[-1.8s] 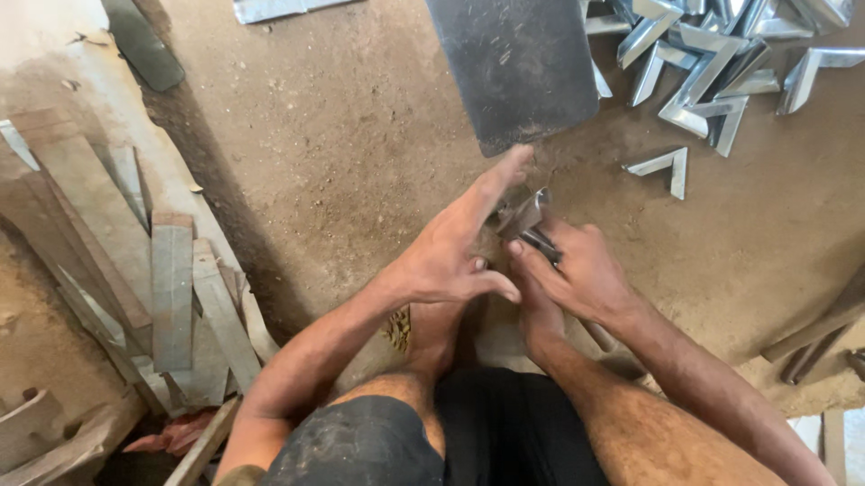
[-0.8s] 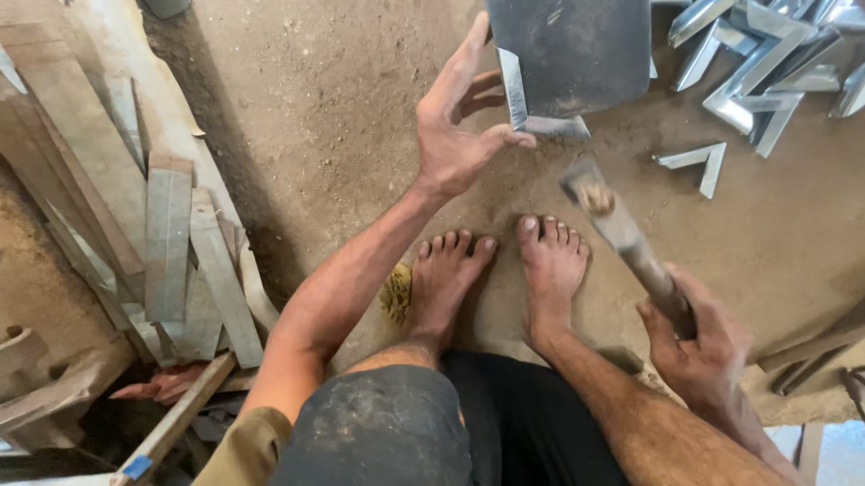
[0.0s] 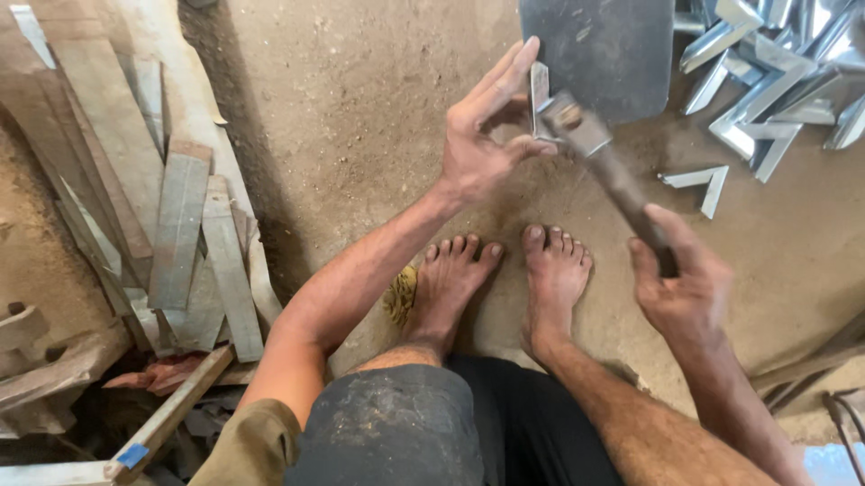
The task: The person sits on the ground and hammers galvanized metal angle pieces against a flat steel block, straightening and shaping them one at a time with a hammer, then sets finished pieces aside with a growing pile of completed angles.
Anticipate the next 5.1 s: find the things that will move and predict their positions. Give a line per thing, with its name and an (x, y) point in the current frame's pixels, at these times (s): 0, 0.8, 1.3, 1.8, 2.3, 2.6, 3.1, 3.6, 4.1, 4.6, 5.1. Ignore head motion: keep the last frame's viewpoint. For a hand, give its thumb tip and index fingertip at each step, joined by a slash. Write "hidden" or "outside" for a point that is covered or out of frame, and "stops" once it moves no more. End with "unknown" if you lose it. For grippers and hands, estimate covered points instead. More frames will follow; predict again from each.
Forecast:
hammer with wooden handle: (611, 175) (741, 173) (757, 165) (658, 78) (677, 73) (643, 149) (746, 166) (702, 161) (653, 83) (675, 113) (671, 160)
galvanized metal angle piece: (541, 121) (581, 128) (568, 54) (577, 53) (579, 49) (573, 51) (588, 49) (581, 48) (571, 60) (570, 60) (540, 137)
left hand: (558, 151)/(532, 52) (601, 177)/(617, 54) (560, 173)/(571, 13) (559, 159)/outside (551, 161)/outside (545, 158)/outside (625, 41)/outside (556, 159)/outside (546, 159)/outside (549, 159)/outside (565, 168)/(551, 111)
right hand: (638, 246)/(665, 212) (748, 293)/(792, 249) (769, 282)/(818, 243) (689, 190)/(718, 152) (698, 193)/(729, 159) (671, 215)/(696, 197) (724, 236)/(766, 226) (700, 208)/(727, 206) (691, 213)/(719, 173) (685, 199)/(723, 151) (679, 257)/(715, 218)

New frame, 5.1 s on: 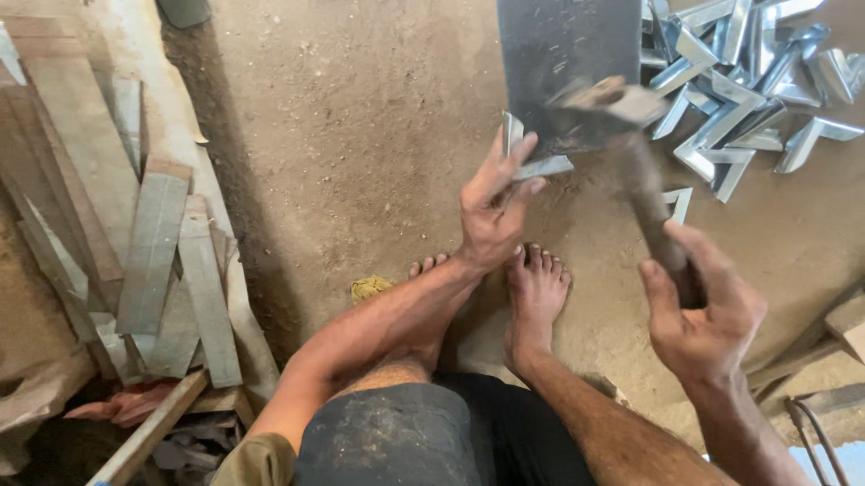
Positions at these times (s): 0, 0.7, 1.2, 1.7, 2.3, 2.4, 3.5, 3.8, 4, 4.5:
hammer with wooden handle: (642, 182) (623, 185) (657, 221) (601, 204) (555, 269) (562, 216) (562, 216) (562, 216) (562, 216) (564, 264)
galvanized metal angle piece: (520, 159) (512, 148) (511, 139) (506, 144) (584, 126) (674, 82) stops
galvanized metal angle piece: outside outside outside outside outside outside (529, 220) (551, 240) (547, 258) (531, 159)
left hand: (544, 189)/(531, 135) (537, 162)/(497, 76) (545, 172)/(519, 95) (540, 172)/(517, 83) (513, 103)/(549, 59) (448, 7)/outside (522, 185)/(534, 181) (534, 302)/(550, 176) (525, 282)/(550, 199) (536, 182)/(500, 90)
right hand: (652, 273)/(684, 236) (634, 263)/(645, 237) (626, 299)/(647, 278) (618, 269)/(618, 245) (558, 297)/(558, 276) (580, 273)/(583, 251) (523, 255)/(543, 232) (530, 263)/(530, 245) (538, 274)/(522, 259) (586, 317)/(597, 299)

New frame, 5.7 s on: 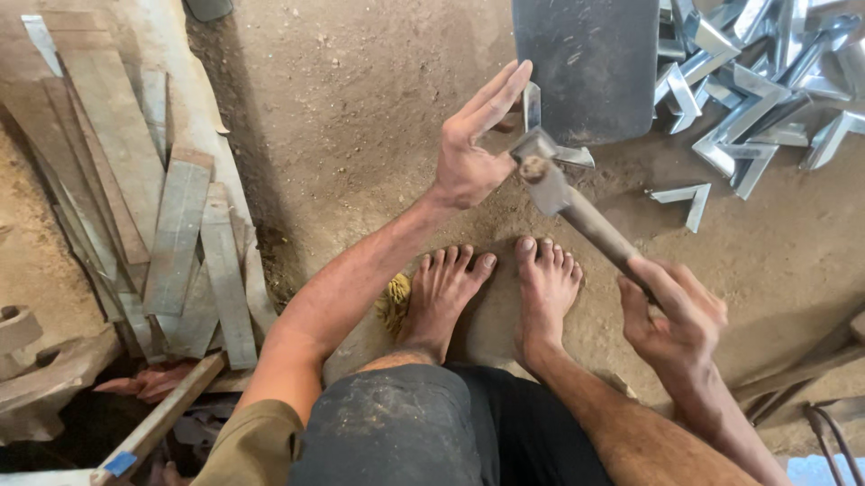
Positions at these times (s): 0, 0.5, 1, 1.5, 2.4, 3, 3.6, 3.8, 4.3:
hammer with wooden handle: (584, 219) (594, 207) (732, 196) (731, 177) (702, 124) (670, 93) (648, 154) (669, 164) (699, 171)
galvanized metal angle piece: (534, 128) (532, 113) (591, 29) (572, 162) (573, 75) (576, 82) (564, 83) (574, 77) (572, 76)
left hand: (535, 144)/(527, 68) (537, 146)/(530, 66) (593, 91)/outside (580, 204)/(589, 104) (552, 186)/outside (547, 191)/(579, 2) (538, 182)/(579, 14) (552, 166)/(598, 3) (565, 182)/outside
right hand: (631, 269)/(643, 246) (630, 266)/(643, 241) (684, 274)/(741, 251) (736, 297)/(778, 245) (709, 250)/(753, 215) (678, 212)/(707, 173) (658, 234)/(672, 215) (686, 228)/(703, 219) (702, 231)/(720, 231)

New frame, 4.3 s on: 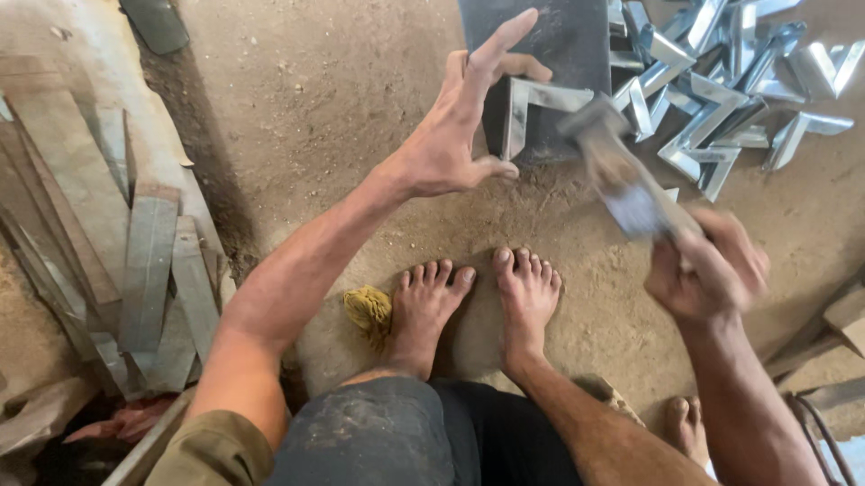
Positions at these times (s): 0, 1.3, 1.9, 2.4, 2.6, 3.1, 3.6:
hammer with wooden handle: (638, 200) (628, 183) (633, 204) (561, 253) (595, 232) (565, 211) (657, 300)
galvanized metal angle piece: (524, 97) (489, 166) (475, 174) (493, 168) (484, 164) (482, 160) (429, 156)
left hand: (529, 199)/(516, 17) (521, 208)/(492, 144) (495, 188)/(477, 132) (517, 199)/(485, 123) (509, 186)/(487, 116) (518, 182)/(497, 94) (410, 147)/(430, 121)
right hand: (668, 236)/(684, 236) (637, 264)/(666, 230) (641, 268)/(664, 243) (608, 299)/(621, 281) (616, 292)/(637, 268) (596, 267)/(594, 240) (655, 339)/(679, 334)

